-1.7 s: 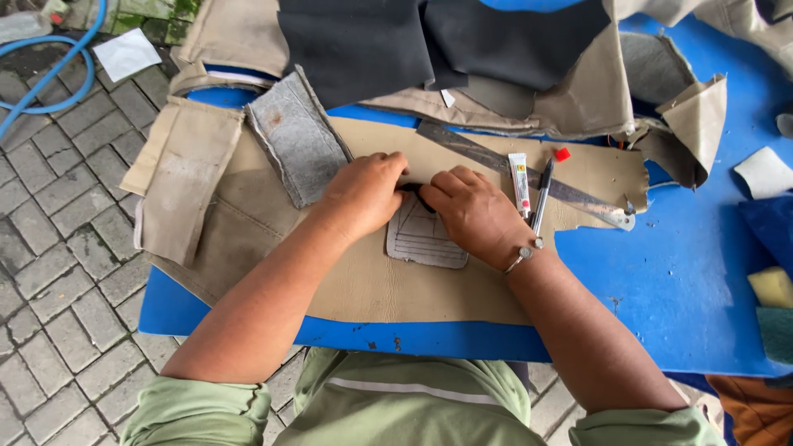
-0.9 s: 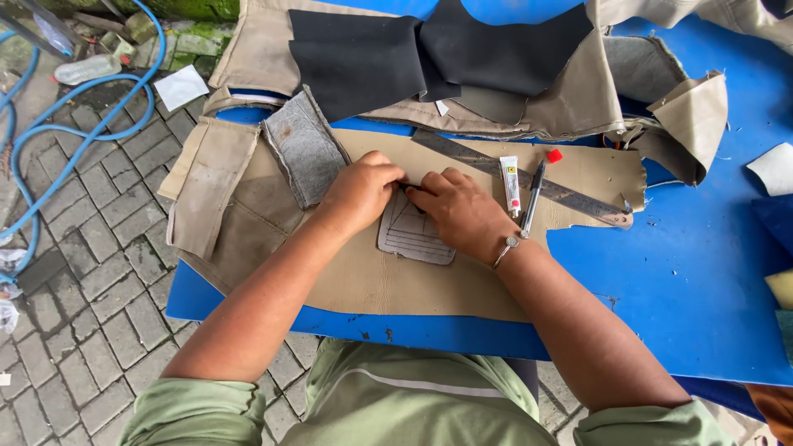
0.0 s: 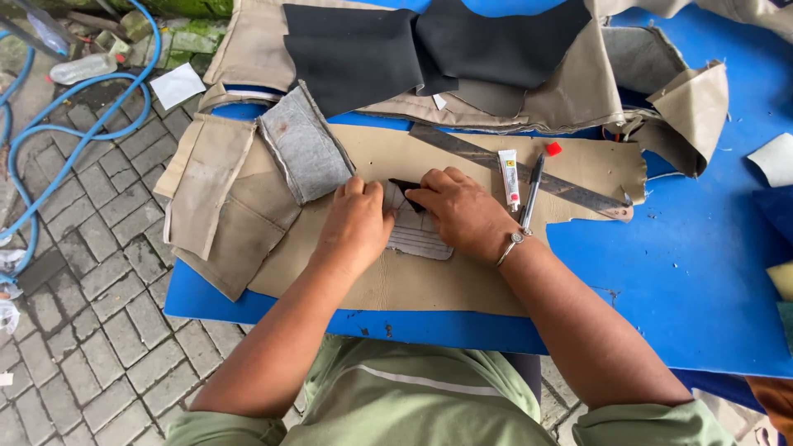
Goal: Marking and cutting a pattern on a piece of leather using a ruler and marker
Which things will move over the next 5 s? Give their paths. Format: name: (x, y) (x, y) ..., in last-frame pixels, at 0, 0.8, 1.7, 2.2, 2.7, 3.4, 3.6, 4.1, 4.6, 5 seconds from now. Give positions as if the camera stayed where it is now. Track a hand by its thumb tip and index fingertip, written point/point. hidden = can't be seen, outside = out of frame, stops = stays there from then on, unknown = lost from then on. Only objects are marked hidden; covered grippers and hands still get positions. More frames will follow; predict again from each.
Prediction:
small black leather piece with marked white backing: (418, 221) (417, 220) (416, 221) (417, 221) (420, 221) (416, 221) (415, 222) (413, 220) (412, 210) (434, 214)
left hand: (394, 217)/(375, 201) (403, 227)/(379, 213) (389, 236)/(377, 203) (400, 236)/(380, 226) (401, 237)/(382, 225) (391, 235)/(370, 220) (390, 235)/(375, 221) (381, 245)/(374, 227) (383, 221)/(386, 218) (414, 212)/(428, 190)
right hand: (425, 207)/(413, 200) (432, 209)/(415, 201) (432, 211)/(414, 202) (430, 208)/(415, 202) (429, 207)/(415, 201) (428, 210)/(413, 199) (428, 210)/(413, 201) (427, 210)/(413, 198) (426, 208)/(413, 198) (449, 204)/(425, 195)

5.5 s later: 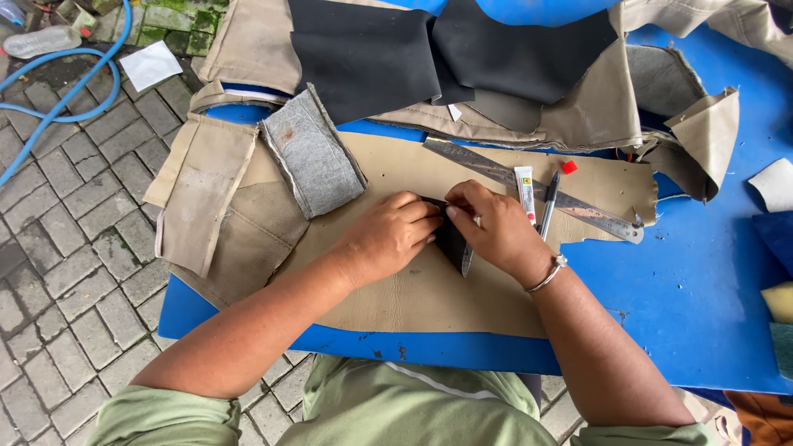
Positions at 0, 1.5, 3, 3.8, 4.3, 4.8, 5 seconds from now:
small black leather piece with marked white backing: (452, 237) (443, 238) (436, 212) (437, 208) stops
left hand: (435, 239)/(432, 231) (439, 261)/(418, 247) (415, 247)/(418, 234) (417, 250)/(409, 246) (415, 228)/(414, 228) (415, 243)/(410, 238) (413, 240)/(412, 234)
right hand: (451, 213)/(449, 195) (460, 216)/(460, 204) (450, 248)/(450, 236) (449, 252)/(450, 245) (456, 238)/(455, 235) (454, 234)/(456, 232) (453, 246)/(457, 235)

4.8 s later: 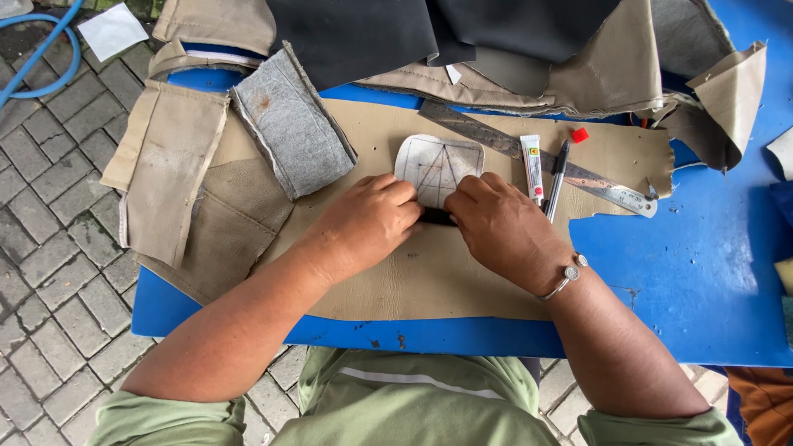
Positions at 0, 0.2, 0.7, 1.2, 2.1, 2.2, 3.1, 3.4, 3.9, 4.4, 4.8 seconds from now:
small black leather piece with marked white backing: (437, 181) (439, 183) (440, 176) (438, 174) (440, 168) (440, 168) (437, 158) (437, 155) (440, 152) (446, 145) (443, 165)
left hand: (413, 227)/(407, 222) (411, 224)/(409, 217) (411, 199)/(417, 191) (408, 206)/(408, 204) (414, 191)/(418, 188) (413, 191)/(418, 185) (413, 167)/(416, 160) (414, 178)/(412, 161) (414, 150)/(417, 132) (418, 153)/(422, 140) (419, 161)/(420, 153)
right hand: (456, 216)/(458, 214) (455, 230)/(459, 217) (456, 204)/(459, 200) (459, 208)/(460, 207) (461, 187)/(467, 191) (461, 186)/(467, 191) (461, 171)/(460, 164) (455, 177)/(460, 165) (469, 158)/(471, 149) (471, 159)/(474, 142) (473, 168)/(473, 154)

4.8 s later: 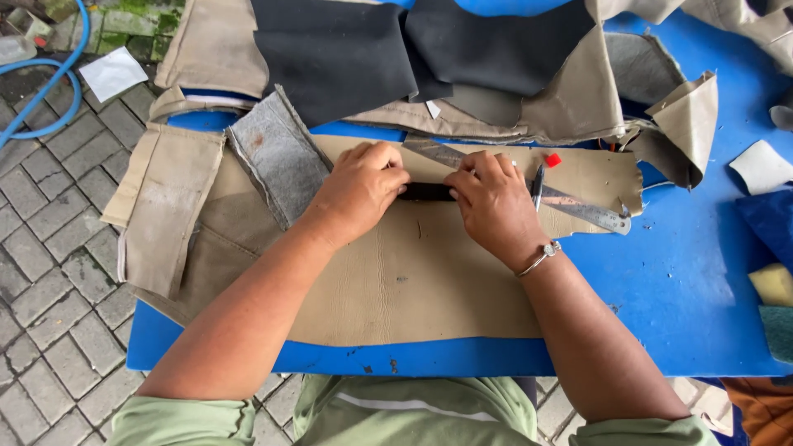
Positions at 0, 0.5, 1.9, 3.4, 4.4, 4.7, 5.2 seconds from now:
small black leather piece with marked white backing: (426, 192) (426, 184) (427, 193) (427, 194) (413, 193) (412, 191) (410, 202)
left hand: (403, 189)/(404, 182) (409, 181)/(407, 178) (406, 187)/(404, 181) (409, 189)/(404, 185) (409, 164)/(413, 161) (395, 158)/(400, 149) (399, 243)/(397, 222)
right hand: (454, 193)/(453, 181) (448, 188)/(446, 180) (447, 191)/(444, 183) (446, 193)/(448, 178) (432, 222)/(430, 199) (431, 238)/(424, 205) (427, 254)/(426, 237)

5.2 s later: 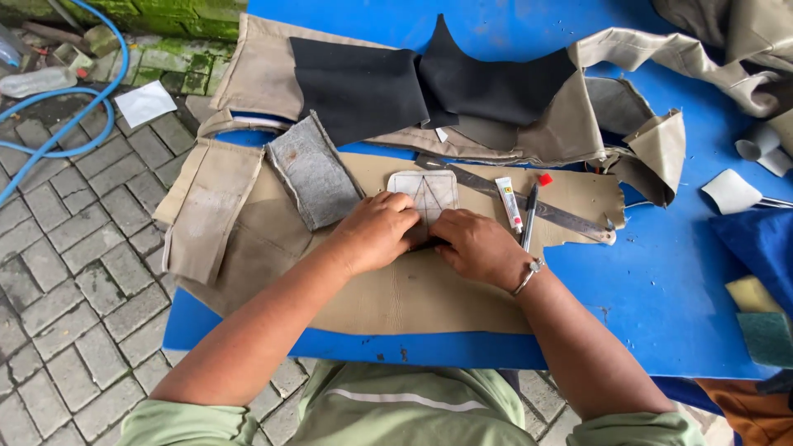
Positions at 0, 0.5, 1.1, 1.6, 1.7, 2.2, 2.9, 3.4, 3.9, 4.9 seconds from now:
small black leather piece with marked white backing: (424, 208) (431, 213) (425, 222) (425, 223) (425, 225) (425, 225) (427, 218) (429, 219) (429, 217) (430, 213)
left hand: (412, 244)/(411, 226) (416, 260)/(416, 225) (417, 194)/(417, 181) (412, 192)/(415, 175) (412, 192)/(414, 181) (412, 198)/(412, 197) (412, 196)/(411, 195) (413, 201)/(415, 190) (417, 203)/(417, 200) (414, 202)/(413, 200)
right hand: (438, 254)/(437, 238) (454, 204)/(453, 176) (454, 191)/(451, 184) (449, 196)/(450, 181) (448, 196)/(449, 185) (445, 200)/(450, 200) (447, 198)/(452, 195) (448, 200)/(449, 190) (447, 208)/(450, 205) (450, 205)/(450, 200)

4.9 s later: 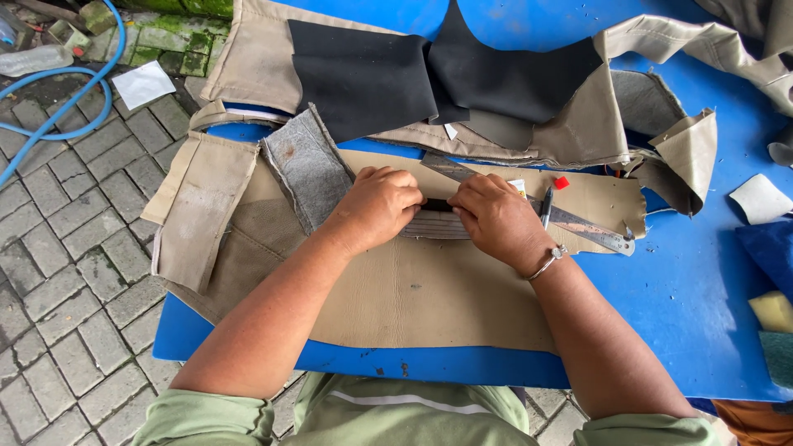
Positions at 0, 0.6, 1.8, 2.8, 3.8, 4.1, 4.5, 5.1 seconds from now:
left hand: (418, 208)/(417, 205) (424, 218)/(423, 210) (422, 227)/(423, 208) (429, 192)/(393, 196) (443, 200)/(436, 192) (452, 195)/(438, 194) (435, 180)/(432, 184) (436, 197)/(439, 188)
right hand: (457, 212)/(457, 206) (454, 224)/(455, 215) (451, 232)/(455, 212) (445, 218)/(447, 197) (470, 187)/(463, 193) (462, 191)/(464, 188) (463, 194)/(463, 181) (456, 196)/(458, 188)

